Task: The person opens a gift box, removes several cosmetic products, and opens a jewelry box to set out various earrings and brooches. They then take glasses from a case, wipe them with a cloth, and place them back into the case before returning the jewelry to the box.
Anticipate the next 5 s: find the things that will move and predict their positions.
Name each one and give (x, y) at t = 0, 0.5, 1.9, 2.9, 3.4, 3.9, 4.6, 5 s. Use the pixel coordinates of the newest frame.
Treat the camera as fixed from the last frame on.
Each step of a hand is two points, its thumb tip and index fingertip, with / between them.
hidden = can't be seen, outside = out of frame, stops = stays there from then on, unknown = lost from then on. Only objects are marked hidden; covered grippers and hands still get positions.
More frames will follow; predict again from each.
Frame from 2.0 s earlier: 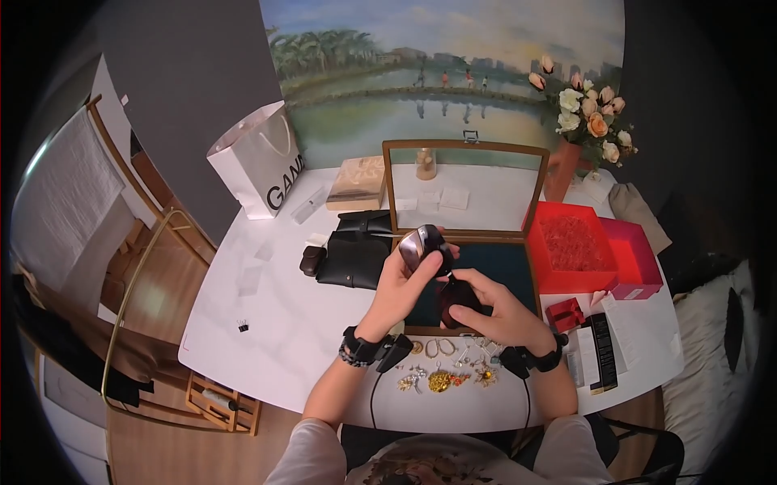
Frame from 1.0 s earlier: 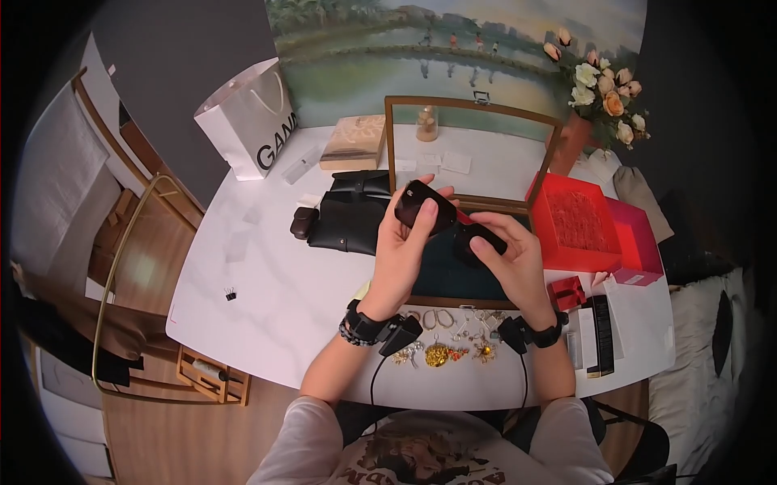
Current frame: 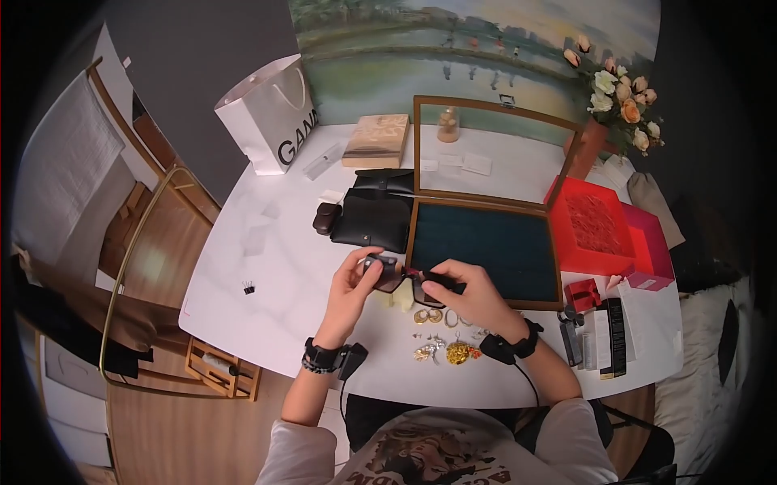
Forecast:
dark sunglasses: (410, 278) (350, 291) (352, 279) (350, 251) hidden hidden hidden hidden
black leather glasses pouch with short tab: (370, 221) (366, 222) (355, 269) stops
left hand: (377, 263)/(382, 247) (327, 279)/(331, 275) (328, 265)/(327, 254) (342, 299)/(336, 258) (338, 296)/(330, 257) (339, 299)/(341, 256) (349, 302)/(343, 258) (352, 289)/(350, 258)
right hand: (428, 287)/(428, 281) (386, 247)/(389, 228) (371, 290)/(369, 266) (373, 255)/(364, 237) (366, 254)/(371, 251) (371, 250)/(376, 251) (361, 229)/(367, 223) (355, 233)/(361, 234)

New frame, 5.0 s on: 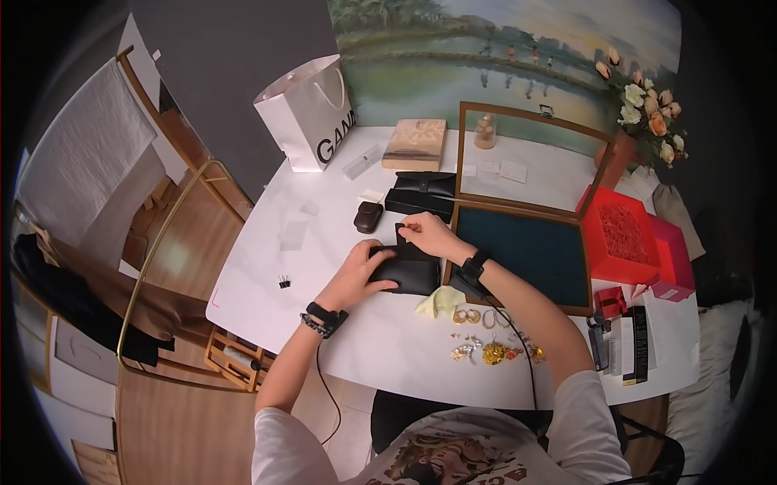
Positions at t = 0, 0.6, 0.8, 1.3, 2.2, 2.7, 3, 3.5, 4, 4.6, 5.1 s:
black rectangular glasses case: (419, 204) (419, 204) (419, 204) (419, 204) (419, 204) (412, 209) (425, 197) (464, 226) (416, 221) (388, 224) (391, 224)
thin-framed glasses with blue-reflecting lenses: hidden hidden hidden hidden hidden hidden hidden (474, 235) (414, 223) (416, 187) (415, 184)
left hand: (396, 286)/(394, 256) (391, 292)/(393, 264) (388, 292)/(390, 267) (387, 294)/(389, 269) (400, 284)/(390, 267) (400, 291)/(392, 275) (406, 243)/(404, 241) (450, 217)/(458, 222) (410, 221)/(389, 208) (384, 224)/(368, 211) (393, 229)/(377, 211)
right hand: (400, 232)/(404, 234) (403, 247)/(399, 246) (403, 279)/(403, 276) (411, 294)/(407, 286) (416, 297)/(418, 284) (426, 228)/(433, 207) (434, 205)/(443, 191) (482, 242)/(485, 219) (437, 236)/(437, 231) (441, 198)/(441, 197) (431, 187)/(432, 195)

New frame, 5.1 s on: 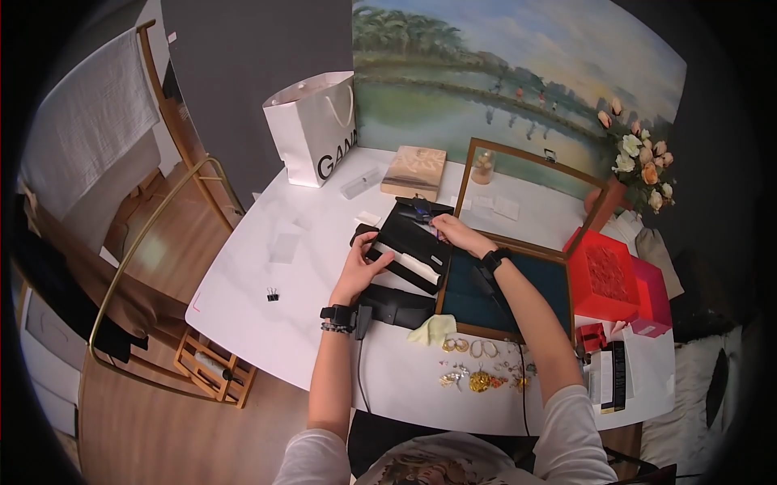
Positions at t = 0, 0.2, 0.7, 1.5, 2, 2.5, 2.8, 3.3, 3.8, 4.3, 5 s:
black rectangular glasses case: (403, 251) (402, 254) (401, 279) (415, 275) stops
black leather glasses pouch with long strap: (425, 210) (425, 210) (425, 210) (414, 210) (405, 196) (414, 249) (418, 260) (420, 252) (429, 265) (418, 230) (408, 239)
thin-framed glasses with blue-reflecting lenses: (425, 215) (423, 220) (410, 247) (399, 266) stops
purple-framed glasses: hidden hidden hidden hidden hidden hidden hidden hidden hidden (509, 218) (434, 229)
left hand: (393, 255)/(377, 235) (392, 262)/(372, 241) (391, 279)/(375, 240) (368, 255)/(372, 237) (382, 236)/(376, 222) (419, 254)/(430, 255) (415, 255)/(421, 256) (402, 241)/(419, 247) (412, 252)/(434, 252) (400, 221)/(386, 217) (387, 226)/(369, 203)
right hand: (432, 217)/(430, 225) (432, 218)/(426, 225) (417, 247)/(415, 253) (411, 215)/(420, 194) (400, 214)/(417, 192) (436, 259)/(430, 243) (472, 224)/(476, 219) (452, 257)/(446, 245) (446, 278)/(437, 273) (510, 221)/(498, 226) (433, 236)/(435, 243)

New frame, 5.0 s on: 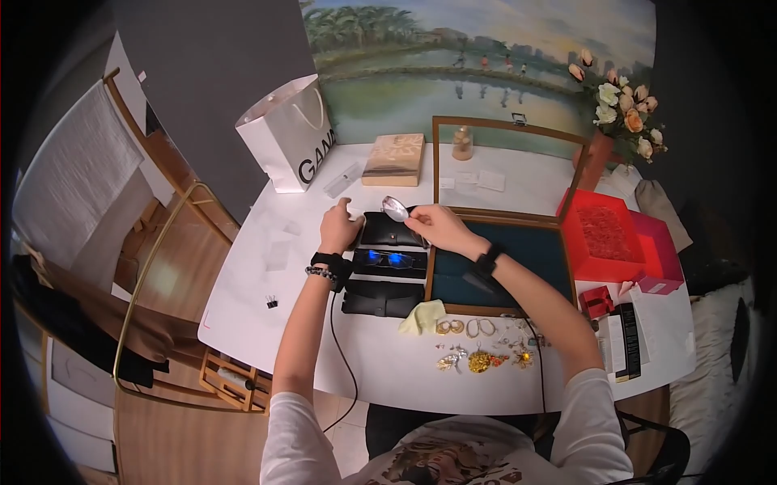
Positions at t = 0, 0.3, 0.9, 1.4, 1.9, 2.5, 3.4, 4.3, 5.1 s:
small brown leather case: (353, 228) (352, 227) (465, 229) (484, 232) (487, 244) (330, 223) (342, 244) stops
pinkish folding glasses: hidden hidden hidden hidden hidden (544, 214) (505, 249) (339, 261) (345, 284)
left hand: (367, 218)/(347, 199) (361, 239)/(344, 224) (464, 242)/(459, 211) (501, 253)/(490, 216) (500, 267)/(492, 227) (346, 229)/(327, 222) (493, 266)/(494, 246) (335, 260)/(334, 245) (345, 271)/(338, 263)
right hand: (407, 221)/(412, 228) (401, 224)/(405, 221) (465, 234)/(475, 206) (531, 218)/(534, 202) (514, 250)/(512, 221) (553, 211)/(551, 191) (515, 250)/(514, 226) (501, 254)/(494, 229) (500, 272)/(491, 257)

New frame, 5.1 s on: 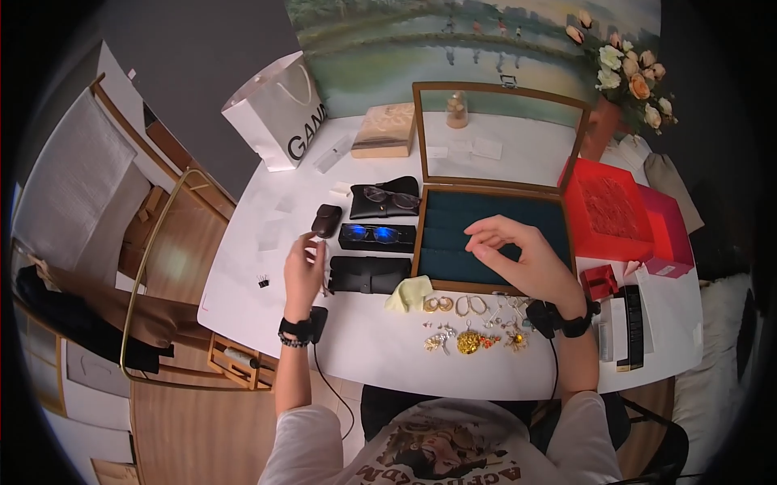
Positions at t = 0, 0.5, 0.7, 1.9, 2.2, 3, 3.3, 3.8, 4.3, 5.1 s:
thin-framed glasses with blue-reflecting lenses: (371, 232) (371, 232) (371, 232) (371, 232) (371, 232) (389, 207) (460, 182) (492, 202) (503, 195) (494, 200)
pale yellow cleaning cloth: (408, 293) (427, 280) (472, 255) (363, 254) (386, 258) (513, 216) (555, 202) (522, 176) (521, 188) (513, 199)
left hand: (327, 248)/(320, 240) (415, 274)/(409, 270) (444, 238)/(439, 237) (352, 240)/(354, 234) (372, 251)/(375, 247) (387, 227)/(381, 223) (468, 187)/(470, 188) (496, 201)/(504, 184) (496, 201)/(507, 181) (495, 195)/(515, 194)
right hand: (478, 249)/(469, 232) (471, 266)/(465, 252) (476, 243)/(474, 228) (475, 232)/(467, 232) (444, 256)/(439, 249) (500, 213)/(500, 202) (540, 193)/(549, 168) (511, 202)/(510, 192) (506, 206)/(495, 216) (498, 213)/(487, 199)

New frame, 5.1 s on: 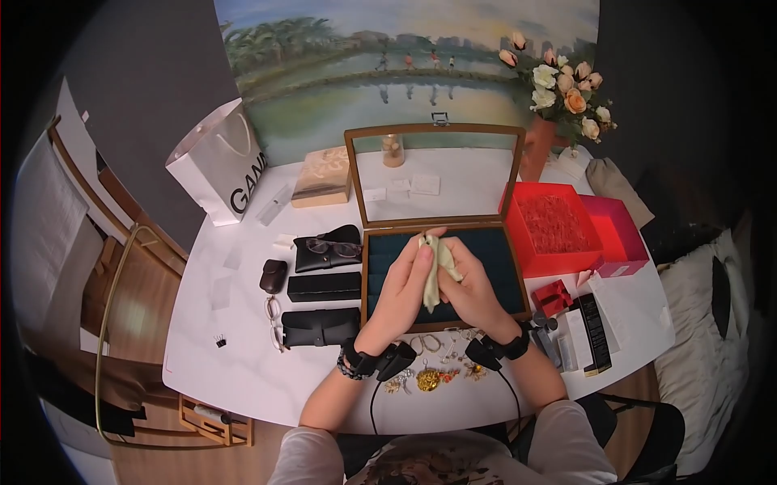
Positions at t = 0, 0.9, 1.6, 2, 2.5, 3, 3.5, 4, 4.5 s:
thin-framed glasses with blue-reflecting lenses: (427, 251) hidden (443, 258) (424, 266) (408, 260) (427, 237) (424, 213) stops
pale yellow cleaning cloth: (437, 266) (435, 275) (442, 265) (406, 245) (378, 235) (397, 211) (431, 241) stops
left hand: (428, 247)/(449, 239) (421, 240)/(454, 243) (448, 262)/(460, 241) (385, 229)/(410, 219) (379, 226)/(395, 221) (372, 223)/(392, 213) (411, 239)/(434, 239) (418, 247)/(431, 233) (419, 250)/(427, 233)
right hand: (435, 261)/(422, 248) (438, 270)/(422, 260) (444, 267)/(429, 253) (433, 267)/(430, 259) (421, 284)/(414, 286) (449, 253)/(431, 259) (441, 256)/(434, 263) stops

